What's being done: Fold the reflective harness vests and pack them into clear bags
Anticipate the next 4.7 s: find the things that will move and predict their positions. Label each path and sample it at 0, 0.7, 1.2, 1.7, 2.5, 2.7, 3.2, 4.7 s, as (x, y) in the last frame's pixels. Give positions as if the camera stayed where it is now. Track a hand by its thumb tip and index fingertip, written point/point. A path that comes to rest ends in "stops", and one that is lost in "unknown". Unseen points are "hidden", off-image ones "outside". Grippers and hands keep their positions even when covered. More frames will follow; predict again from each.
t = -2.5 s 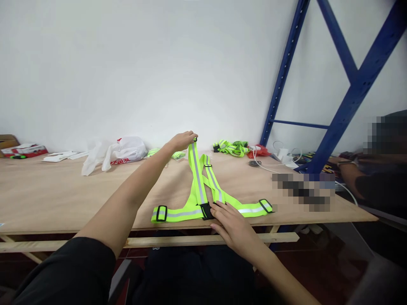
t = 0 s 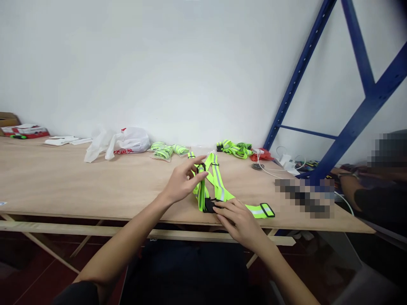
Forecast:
neon yellow reflective harness vest: (212, 186) (209, 180) (213, 187) (214, 193) (213, 186) (214, 188) (204, 175) (207, 176)
left hand: (207, 172)/(208, 157) (245, 193)/(239, 179) (245, 219)/(242, 209) (233, 229)/(235, 212) (230, 231)/(232, 216) (235, 233)/(234, 217) (227, 233)/(229, 214) (208, 226)/(212, 228)
right hand: (219, 214)/(210, 210) (219, 215)/(213, 213) (264, 214)/(259, 203) unknown

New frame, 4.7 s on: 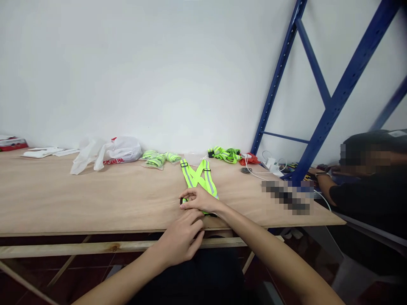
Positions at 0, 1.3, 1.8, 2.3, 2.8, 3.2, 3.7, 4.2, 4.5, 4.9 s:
neon yellow reflective harness vest: (199, 182) (196, 182) (199, 187) (200, 198) (199, 193) (200, 189) (200, 187) (197, 199) stops
left hand: (201, 230)/(206, 233) (200, 228)/(199, 230) (201, 219)/(201, 211) (196, 235)/(200, 225) (196, 220)/(197, 218) (199, 196)/(197, 200) (198, 202)/(195, 203) (198, 232)/(196, 212) (195, 228)/(195, 219) (198, 228)/(194, 219)
right hand: (179, 209)/(179, 201) (194, 198)/(190, 198) (210, 215)/(205, 207) (214, 230)/(203, 220) (214, 220)/(203, 209) (205, 197)/(202, 199) (209, 202)/(204, 197) (208, 229)/(204, 207) (210, 228)/(205, 211) (212, 224)/(204, 211)

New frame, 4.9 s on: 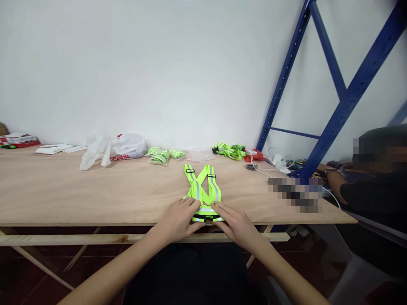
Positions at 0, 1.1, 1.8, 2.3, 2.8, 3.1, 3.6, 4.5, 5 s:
neon yellow reflective harness vest: (203, 195) (204, 186) (203, 189) (201, 191) (203, 198) (202, 193) (202, 189) (203, 203) (205, 195)
left hand: (203, 223)/(199, 214) (202, 187)/(198, 184) (204, 195)/(201, 197) (202, 201)/(199, 205) (201, 223)/(204, 207) (199, 208)/(200, 205) (201, 186)/(198, 188) (201, 225)/(197, 216) (204, 189)/(199, 192)
right hand: (217, 220)/(209, 206) (213, 187)/(212, 191) (207, 213)/(204, 192) (206, 214)/(202, 201) (206, 227)/(205, 206) (208, 211)/(207, 205) (205, 187)/(207, 189) (209, 224)/(207, 207) (207, 190)/(209, 193)

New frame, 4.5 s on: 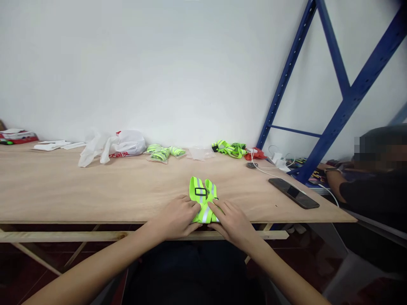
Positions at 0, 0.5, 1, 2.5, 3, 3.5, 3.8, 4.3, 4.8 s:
neon yellow reflective harness vest: (203, 201) (205, 193) (207, 191) (209, 192) (208, 193) (208, 191) (209, 190) (213, 194) (213, 192)
left hand: (201, 223)/(197, 214) (204, 187)/(199, 190) (203, 179)/(202, 177) (206, 179)/(208, 176) (205, 181)/(207, 176) (204, 180)/(206, 175) (206, 178)/(206, 173) (212, 181)/(214, 180) (212, 181)/(214, 182)
right hand: (209, 222)/(207, 206) (208, 189)/(209, 191) (210, 183)/(211, 182) (209, 178)/(206, 177) (209, 181)/(211, 187) (211, 179)/(209, 182) (212, 178)/(212, 173) (213, 181)/(209, 176) (216, 200)/(208, 178)

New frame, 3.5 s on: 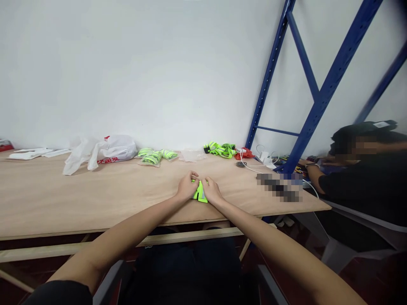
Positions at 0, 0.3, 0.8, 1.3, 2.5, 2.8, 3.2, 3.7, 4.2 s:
neon yellow reflective harness vest: (200, 191) (201, 190) (205, 194) (205, 191) (204, 188) stops
left hand: (196, 181)/(198, 176) (198, 178)/(197, 174) (203, 182)/(206, 181) (203, 181)/(206, 182) (207, 180)/(206, 180) (208, 179)/(207, 181) (207, 179)/(205, 179) stops
right hand: (202, 179)/(201, 182) (204, 178)/(203, 174) (204, 181)/(201, 177) (208, 199)/(199, 179) (212, 189)/(204, 179) (215, 190)/(206, 179) (207, 194)/(205, 174) (202, 189)/(201, 171) (205, 180)/(203, 181)

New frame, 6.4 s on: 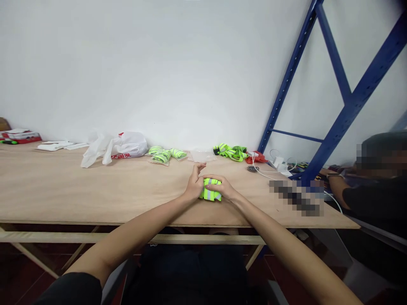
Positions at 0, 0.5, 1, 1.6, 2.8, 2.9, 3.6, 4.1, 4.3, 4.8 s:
neon yellow reflective harness vest: (211, 190) (211, 190) (211, 183) (235, 179) (236, 194) (236, 191) (238, 193) (238, 201) (235, 203) (225, 206)
clear plastic bag: hidden hidden hidden hidden (204, 159) (199, 175) (200, 190) (200, 188) (201, 188) (198, 191)
left hand: (202, 179)/(205, 167) (204, 178)/(206, 168) (195, 161)/(196, 162) (201, 170)/(201, 163) (203, 156)/(205, 156) (214, 168)/(210, 165) (198, 206)/(211, 178) (210, 206)/(219, 178) (215, 209)/(224, 178) (216, 216)/(223, 184)
right hand: (205, 187)/(202, 178) (205, 189)/(199, 180) (213, 180)/(210, 171) (238, 174)/(237, 167) (244, 205)/(231, 205) (244, 204)/(231, 201) (240, 196)/(235, 186) (242, 194)/(238, 185) (238, 197)/(234, 187) (228, 197)/(224, 192)

